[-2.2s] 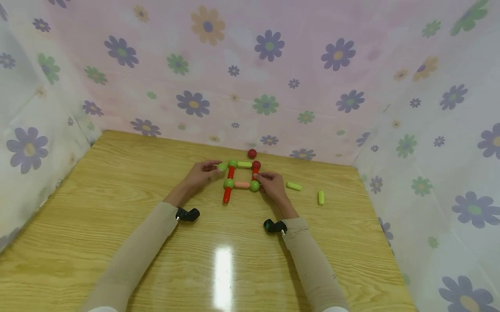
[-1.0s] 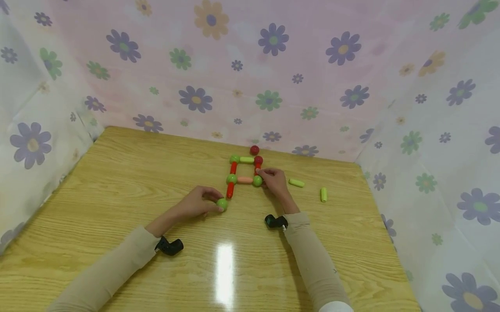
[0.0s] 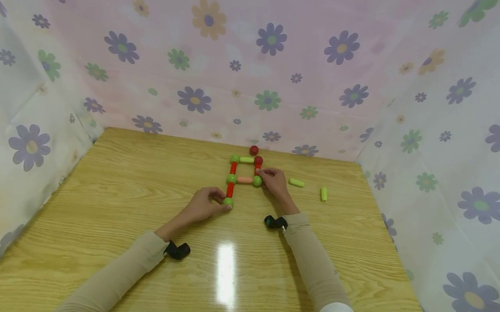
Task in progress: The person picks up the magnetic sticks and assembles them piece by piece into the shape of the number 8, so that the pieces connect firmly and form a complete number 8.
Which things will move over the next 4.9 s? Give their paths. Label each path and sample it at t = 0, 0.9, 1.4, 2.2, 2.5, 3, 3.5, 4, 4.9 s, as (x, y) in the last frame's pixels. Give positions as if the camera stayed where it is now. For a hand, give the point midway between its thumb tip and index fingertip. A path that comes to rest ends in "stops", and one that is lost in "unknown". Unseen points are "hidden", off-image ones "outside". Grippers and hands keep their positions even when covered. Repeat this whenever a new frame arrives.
lime green magnetic stick: (297, 182) (297, 182) (297, 182) (296, 181) (295, 183) (278, 190) (252, 199) (245, 202) (243, 200)
right hand: (262, 171) (268, 171) (289, 167) (304, 183) (303, 185) (286, 191) (261, 200) (254, 201) (253, 200)

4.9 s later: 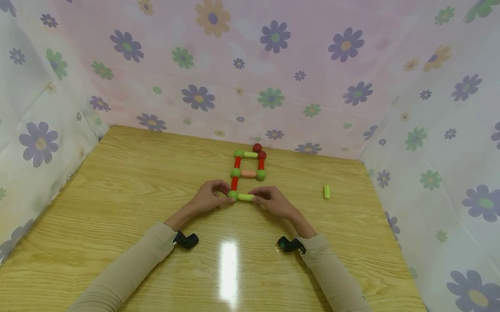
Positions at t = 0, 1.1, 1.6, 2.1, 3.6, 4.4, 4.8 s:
red magnetic ball: (257, 147) (257, 147) (257, 147) (257, 147) (258, 139) (266, 189) (266, 197)
right hand: (256, 197) (265, 185) (271, 150) (266, 140) (263, 137) (271, 188) (270, 197)

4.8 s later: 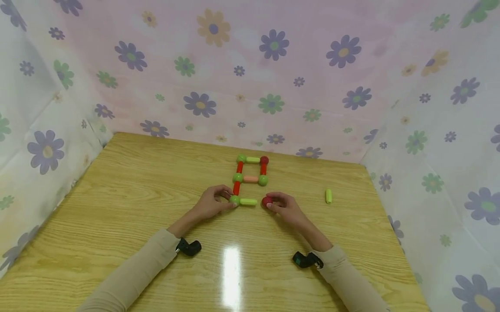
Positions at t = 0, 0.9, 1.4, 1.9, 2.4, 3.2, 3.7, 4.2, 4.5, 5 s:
lime green magnetic stick: (328, 196) (328, 196) (328, 196) (328, 196) (328, 196) (328, 195) (323, 199) (297, 211) (282, 208) (275, 194)
right hand: (272, 201) (268, 203) (268, 203) (272, 199) (317, 180) (335, 193) (328, 202) (302, 215) (286, 211) (280, 195)

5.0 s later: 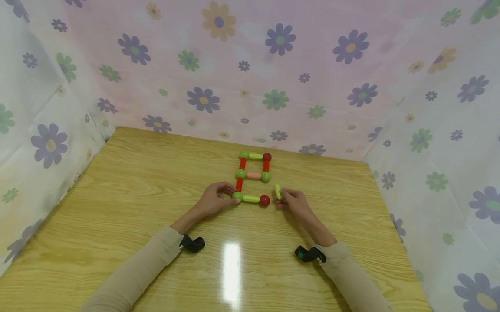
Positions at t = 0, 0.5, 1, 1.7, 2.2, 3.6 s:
lime green magnetic stick: (278, 192) (275, 186) (271, 184) (267, 186) stops
right hand: (283, 192) (279, 187) (277, 184) (273, 185) stops

